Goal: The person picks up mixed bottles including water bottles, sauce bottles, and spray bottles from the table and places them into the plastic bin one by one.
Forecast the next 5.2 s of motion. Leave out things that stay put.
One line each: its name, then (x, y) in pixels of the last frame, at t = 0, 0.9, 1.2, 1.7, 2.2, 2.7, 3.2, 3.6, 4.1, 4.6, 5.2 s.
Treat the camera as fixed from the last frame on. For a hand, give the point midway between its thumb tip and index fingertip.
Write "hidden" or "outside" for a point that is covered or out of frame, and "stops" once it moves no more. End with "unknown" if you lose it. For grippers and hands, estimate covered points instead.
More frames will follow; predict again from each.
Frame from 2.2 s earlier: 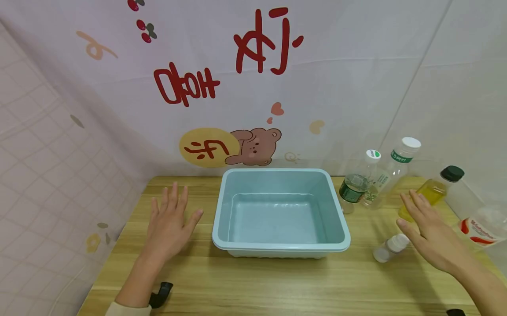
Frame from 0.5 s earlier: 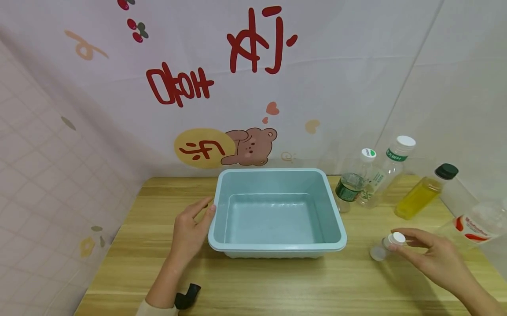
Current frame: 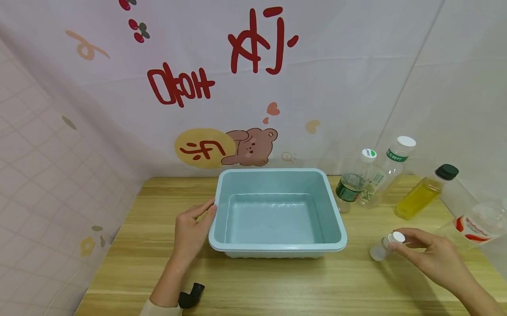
small clear bottle with white cap: (387, 246) (388, 238) (390, 228) (390, 212) (379, 194) (359, 183) (332, 169) (310, 160) (284, 158) (264, 165) (250, 175)
right hand: (395, 242) (398, 232) (401, 223) (403, 208) (394, 189) (372, 177) (343, 161) (318, 151) (287, 146) (262, 155) (247, 168)

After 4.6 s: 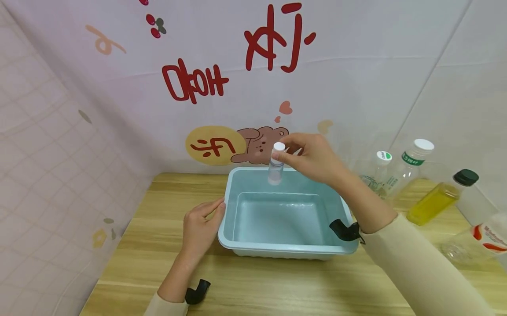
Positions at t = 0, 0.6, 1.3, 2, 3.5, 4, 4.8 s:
small clear bottle with white cap: (276, 164) (262, 175) (255, 196) (254, 200) stops
right hand: (275, 154) (258, 167) (256, 193) (254, 198) (276, 177) (306, 172) (357, 155)

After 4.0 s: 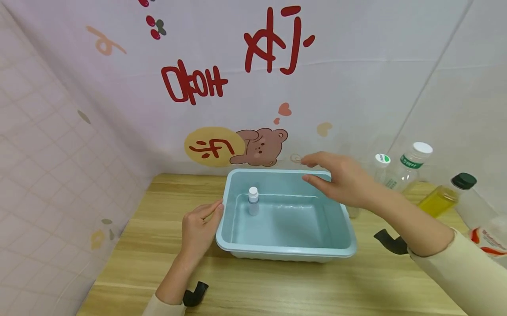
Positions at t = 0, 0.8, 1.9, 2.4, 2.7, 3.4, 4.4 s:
water bottle with dark green label: (370, 179) (370, 179) (364, 187) (363, 187) (364, 184) (373, 168) (371, 147)
right hand: (305, 174) (356, 157) (381, 163) (380, 164) (383, 162) (393, 142) (395, 106)

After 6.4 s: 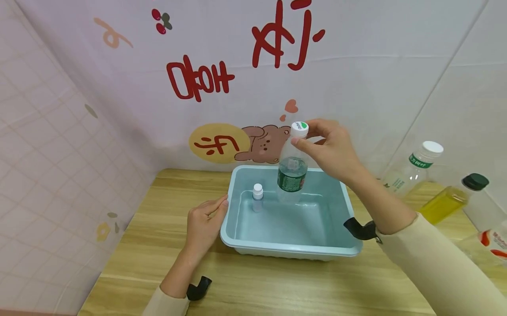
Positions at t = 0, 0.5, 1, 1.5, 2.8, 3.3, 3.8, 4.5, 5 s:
water bottle with dark green label: (293, 167) (287, 173) (285, 182) (281, 188) stops
right hand: (296, 135) (286, 149) (282, 160) (280, 169) (285, 169) (295, 163) (316, 157) (364, 159) (393, 156)

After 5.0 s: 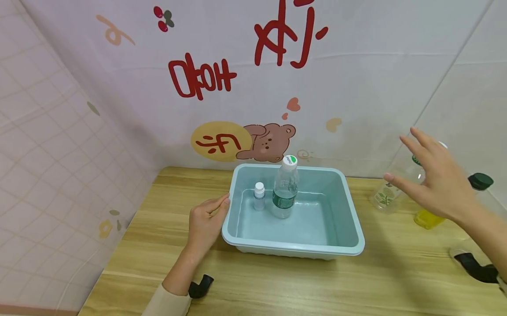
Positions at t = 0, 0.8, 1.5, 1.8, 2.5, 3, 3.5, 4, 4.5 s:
tall clear tea bottle with white cap: (406, 178) (406, 178) (410, 177) (410, 177) (409, 176) (413, 172) (417, 161) (426, 151) (421, 141)
right hand: (396, 155) (427, 149) (436, 149) (432, 154) (432, 156) (440, 148) (448, 132) (463, 116) (457, 98)

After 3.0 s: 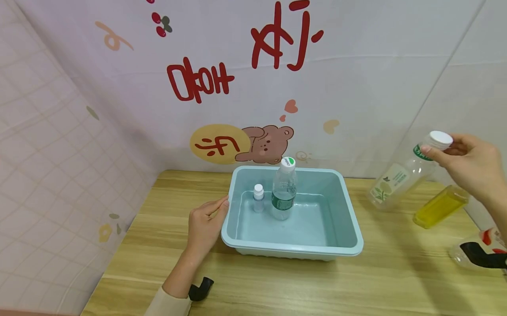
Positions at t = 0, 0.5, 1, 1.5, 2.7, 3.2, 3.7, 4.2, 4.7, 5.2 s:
tall clear tea bottle with white cap: (408, 172) (412, 161) (417, 151) (413, 141) (366, 139) (345, 155) (330, 171) (323, 186) (319, 192) (318, 192)
right hand: (436, 148) (443, 132) (457, 117) (451, 99) (393, 98) (364, 118) (344, 138) (330, 159) (326, 167) (325, 169)

